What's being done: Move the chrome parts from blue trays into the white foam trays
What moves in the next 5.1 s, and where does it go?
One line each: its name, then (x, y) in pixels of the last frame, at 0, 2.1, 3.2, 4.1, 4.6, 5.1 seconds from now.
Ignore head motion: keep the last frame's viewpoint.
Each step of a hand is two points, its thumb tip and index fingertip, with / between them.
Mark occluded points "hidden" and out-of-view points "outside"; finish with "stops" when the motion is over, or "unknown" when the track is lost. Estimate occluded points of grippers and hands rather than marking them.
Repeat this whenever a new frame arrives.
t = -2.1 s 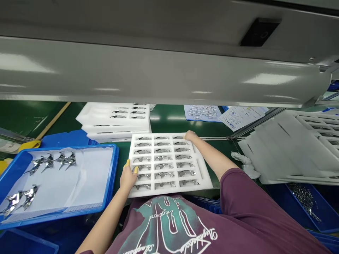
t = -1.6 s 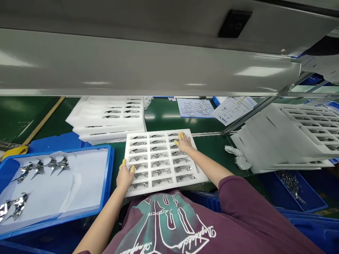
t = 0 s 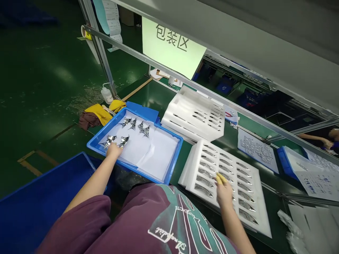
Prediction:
white foam tray filled with chrome parts: (229, 185) hidden (235, 175) (213, 170) stops
chrome lever part: (109, 141) hidden hidden (247, 198) stops
chrome lever part: (123, 141) (218, 172) (272, 197) (264, 179) (262, 176) (259, 174)
left hand: (123, 149)/(118, 144) (209, 183)/(203, 178) (245, 179)/(237, 176) (193, 157)/(185, 153) stops

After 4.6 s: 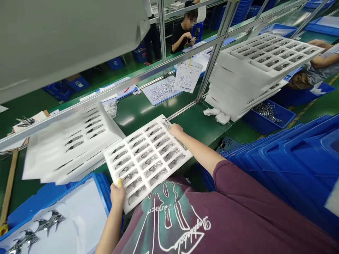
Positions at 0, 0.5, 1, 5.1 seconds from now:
white foam tray filled with chrome parts: (147, 159) (147, 159) (147, 159) (182, 135)
white foam tray, mostly empty: (334, 200) (334, 200) (334, 200) outside
left hand: (120, 180)/(117, 182) (120, 178)/(118, 181) (120, 178)/(118, 182) (150, 187)/(147, 192)
right hand: (168, 130)/(171, 132) (167, 131)/(169, 131) (167, 133)/(170, 131) (219, 200)/(234, 183)

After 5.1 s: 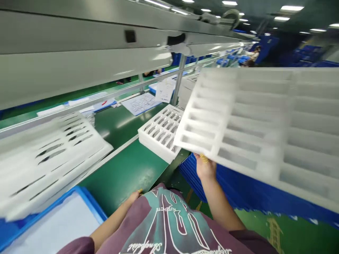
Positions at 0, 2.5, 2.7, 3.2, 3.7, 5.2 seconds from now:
white foam tray, mostly empty: (262, 127) (120, 191) (118, 193) stops
chrome lever part: hidden hidden (106, 229) (111, 219) (117, 211) (117, 223)
right hand: (201, 151)/(206, 142) (132, 213)/(134, 216) (122, 206)/(124, 208) (124, 205)/(125, 213) (124, 215)/(127, 213) (123, 201)/(124, 202)

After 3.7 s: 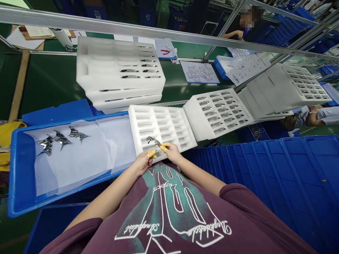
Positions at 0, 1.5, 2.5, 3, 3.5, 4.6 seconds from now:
chrome lever part: (155, 142) (151, 148) stops
chrome lever part: (78, 134) (92, 128) (143, 139) (151, 140) (151, 140) hidden
chrome lever part: (61, 139) (61, 139) (61, 139) (58, 140) (68, 136) (133, 135)
left hand: (157, 151)/(155, 153) (100, 136)/(96, 138) (124, 141)/(124, 144) (62, 146)/(58, 147) (78, 143)/(72, 146) (139, 139)/(135, 144)
right hand: (159, 147)/(159, 148) (159, 139)/(159, 140) (152, 140)/(154, 142) (158, 140)/(158, 142) (159, 140)/(160, 142) (147, 143)/(147, 143)

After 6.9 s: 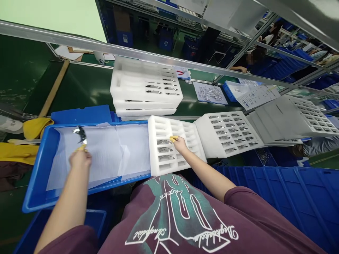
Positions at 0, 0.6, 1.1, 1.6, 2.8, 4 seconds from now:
white foam tray, mostly empty: (175, 144) (175, 144) hidden hidden (171, 135) outside
chrome lever part: (81, 134) (152, 134) (162, 134) (162, 134) (142, 121) (142, 121)
left hand: (92, 144)/(84, 147) (160, 145)/(157, 148) unknown
right hand: (168, 140)/(168, 140) (157, 140)/(158, 143) (169, 135)/(168, 136) (167, 136)/(166, 136) (212, 139)/(210, 135) outside/(328, 225)

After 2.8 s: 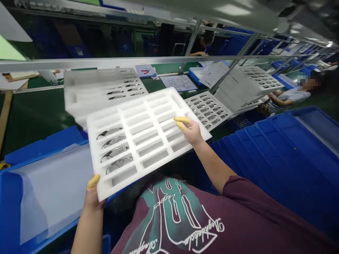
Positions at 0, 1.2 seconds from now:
white foam tray, mostly empty: (144, 135) (333, 139)
left hand: (101, 175)/(102, 165) (261, 141)/(251, 139)
right hand: (176, 125)/(175, 123) (325, 188)/(282, 161)

